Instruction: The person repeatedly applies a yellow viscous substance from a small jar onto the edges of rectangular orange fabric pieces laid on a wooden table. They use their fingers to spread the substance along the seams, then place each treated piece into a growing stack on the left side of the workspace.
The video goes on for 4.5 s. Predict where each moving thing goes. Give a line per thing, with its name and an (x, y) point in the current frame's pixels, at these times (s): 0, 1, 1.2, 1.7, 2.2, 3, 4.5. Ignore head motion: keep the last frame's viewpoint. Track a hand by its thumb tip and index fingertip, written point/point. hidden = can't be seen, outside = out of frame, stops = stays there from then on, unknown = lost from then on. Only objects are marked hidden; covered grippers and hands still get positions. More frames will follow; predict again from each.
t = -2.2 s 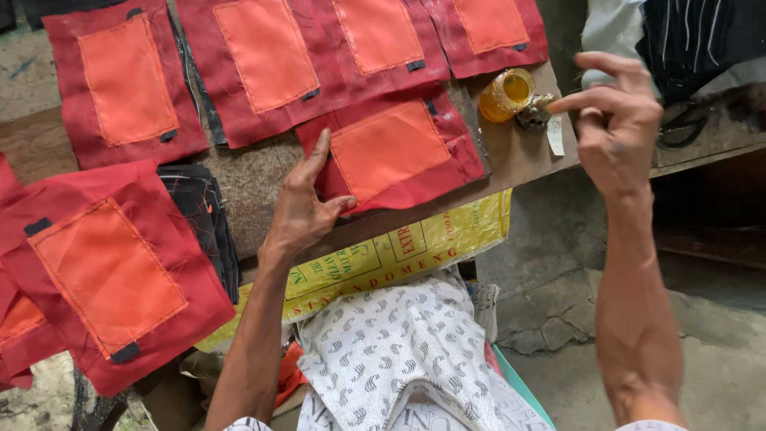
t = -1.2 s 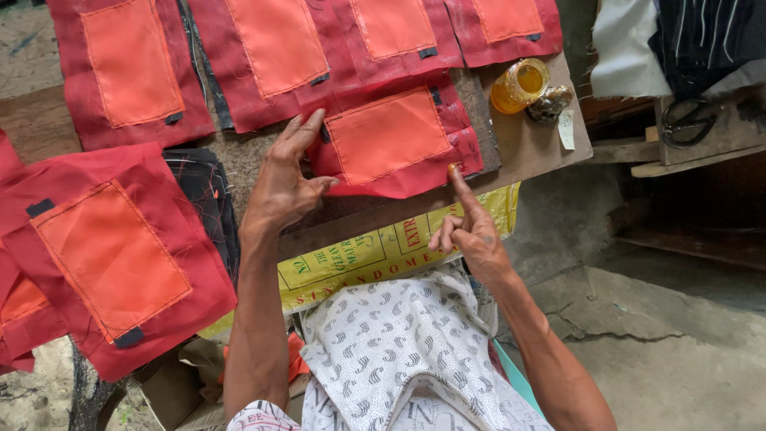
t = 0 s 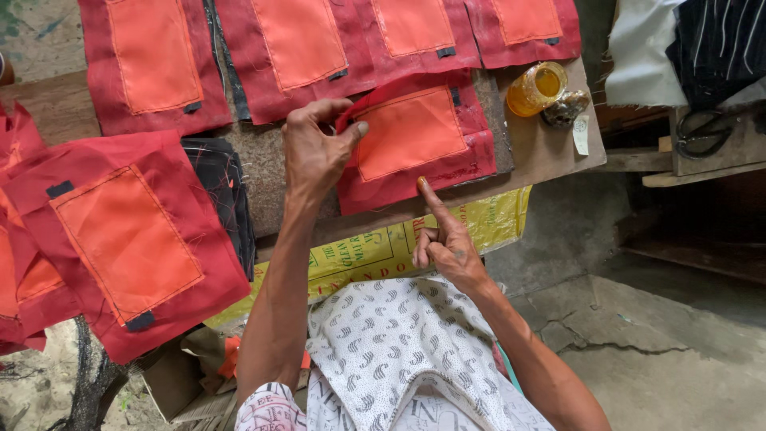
red fabric panel with orange pocket: (407, 133) (403, 133) (403, 135) (410, 133) (419, 144) (427, 131) (423, 125)
left hand: (364, 128)/(342, 101) (351, 119)/(349, 109) (350, 120)/(350, 107) (388, 116)/(390, 71) (431, 140)/(464, 130) (420, 93)/(456, 89) (422, 88)/(456, 82)
right hand: (433, 251)/(424, 183) (444, 229)/(436, 162) (428, 236)/(402, 178) (490, 222)/(467, 163) (585, 142)/(559, 115) (588, 97)/(564, 100) (404, 240)/(369, 183)

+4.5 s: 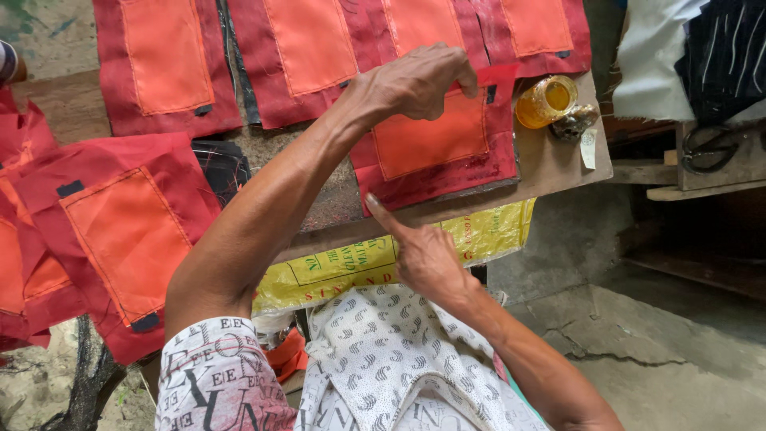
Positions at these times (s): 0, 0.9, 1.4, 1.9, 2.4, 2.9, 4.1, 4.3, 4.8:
red fabric panel with orange pocket: (431, 132) (433, 128) (430, 131) (429, 131) (427, 111) (435, 24) (428, 114) stops
left hand: (431, 94)/(465, 89) (411, 92)/(450, 87) (400, 97)/(447, 88) (401, 98)/(447, 88) (397, 94)/(444, 60) (432, 36)/outside (404, 168)/(391, 85) stops
right hand: (407, 245)/(375, 188) (429, 238)/(397, 184) (436, 237)/(409, 178) (507, 209)/(484, 162) (612, 158)/(590, 126) (588, 126)/(555, 101) (529, 223)/(518, 180) (476, 238)/(484, 172) (434, 257)/(422, 188)

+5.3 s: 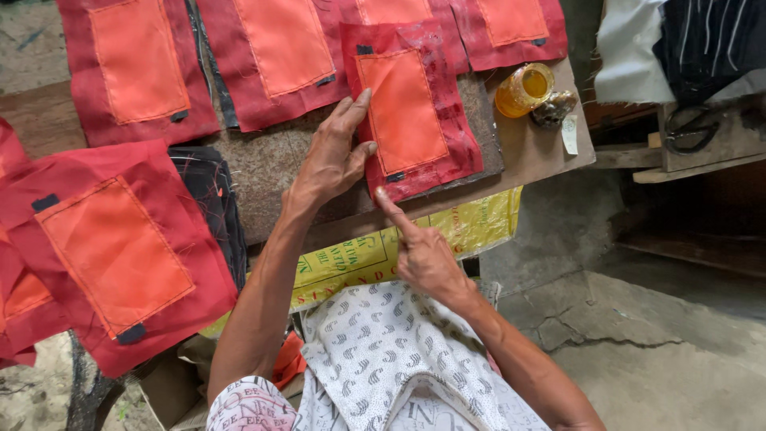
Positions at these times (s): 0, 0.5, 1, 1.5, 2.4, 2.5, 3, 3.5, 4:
red fabric panel with orange pocket: (401, 113) (401, 113) (405, 111) (408, 113) (409, 113) (408, 114) (429, 25) (404, 135) (406, 139)
left hand: (373, 149)/(365, 89) (371, 140)/(366, 88) (390, 62)/outside (404, 54)/(389, 21) (394, 64)/(420, 51) (386, 60)/(421, 55) (374, 16)/(371, 8) (364, 164)/(353, 111) (367, 166)/(355, 113)
right hand: (415, 247)/(396, 185) (411, 240)/(378, 184) (466, 214)/(451, 162) (451, 223)/(424, 167) (493, 222)/(459, 175) (494, 227)/(456, 186) (567, 119)/(544, 98) (566, 101)/(536, 84) (569, 155)/(546, 137)

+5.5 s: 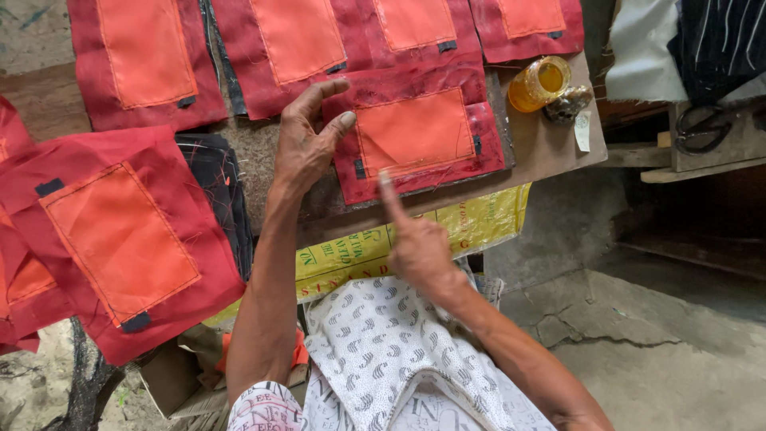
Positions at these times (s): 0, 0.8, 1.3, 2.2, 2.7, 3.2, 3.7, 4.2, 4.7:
red fabric panel with orange pocket: (414, 133) (418, 134) (417, 135) (417, 136) (415, 138) (414, 135) (419, 137) (416, 152) (446, 25)
left hand: (356, 118)/(347, 83) (396, 90)/(376, 19) (394, 98)/(401, 38) (398, 101)/(408, 49) (405, 108)/(419, 54) (395, 103)/(427, 69) (424, 111)/(440, 47) (442, 123)/(442, 104) outside
right hand: (410, 235)/(400, 169) (442, 230)/(429, 167) (462, 211)/(452, 156) (452, 214)/(423, 175) (481, 214)/(462, 155) (453, 231)/(422, 182) (395, 242)/(361, 190) (374, 267)/(343, 204) (375, 311)/(314, 280)

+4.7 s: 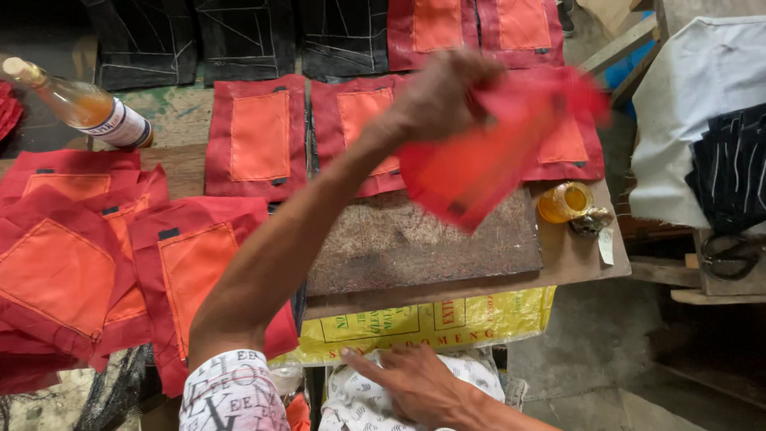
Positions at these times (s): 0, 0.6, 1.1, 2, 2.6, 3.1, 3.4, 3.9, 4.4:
red fabric panel with orange pocket: (497, 144) outside outside outside outside outside outside outside (365, 27)
left hand: (478, 116)/(485, 104) outside outside (347, 7)/outside outside outside outside (364, 29)/(354, 25) (185, 115)/(185, 150)
right hand: (403, 377)/(354, 335) outside outside (379, 4)/outside outside outside outside outside (387, 129)/(381, 92)

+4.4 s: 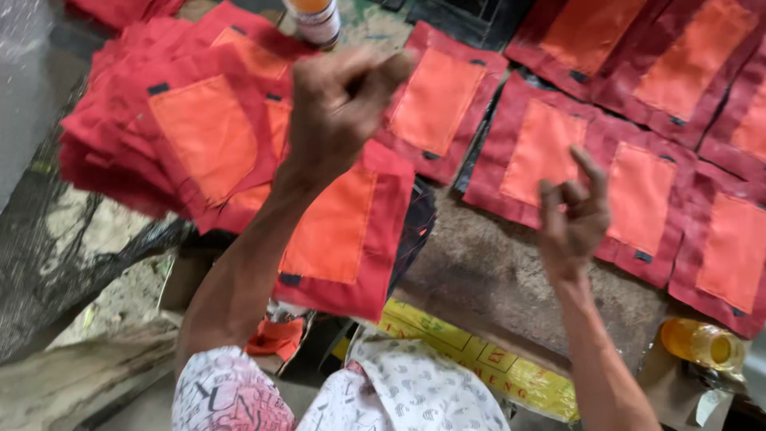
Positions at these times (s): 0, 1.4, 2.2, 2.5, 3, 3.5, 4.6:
red fabric panel with orange pocket: (332, 223) (483, 193) (642, 293) (638, 307) (612, 300) (615, 306) (618, 304)
left hand: (408, 71)/(379, 98) (502, 288)/(492, 259) (603, 293)/(590, 246) (589, 340)/(603, 295) (581, 332)/(592, 287) (567, 316)/(603, 255) (560, 338)/(594, 287)
right hand: (548, 184)/(573, 150) (552, 254)/(617, 178) (633, 383)/(722, 397) (619, 376)/(705, 394) (606, 380)/(686, 391) (608, 385)/(700, 403) (728, 421)/(727, 381)

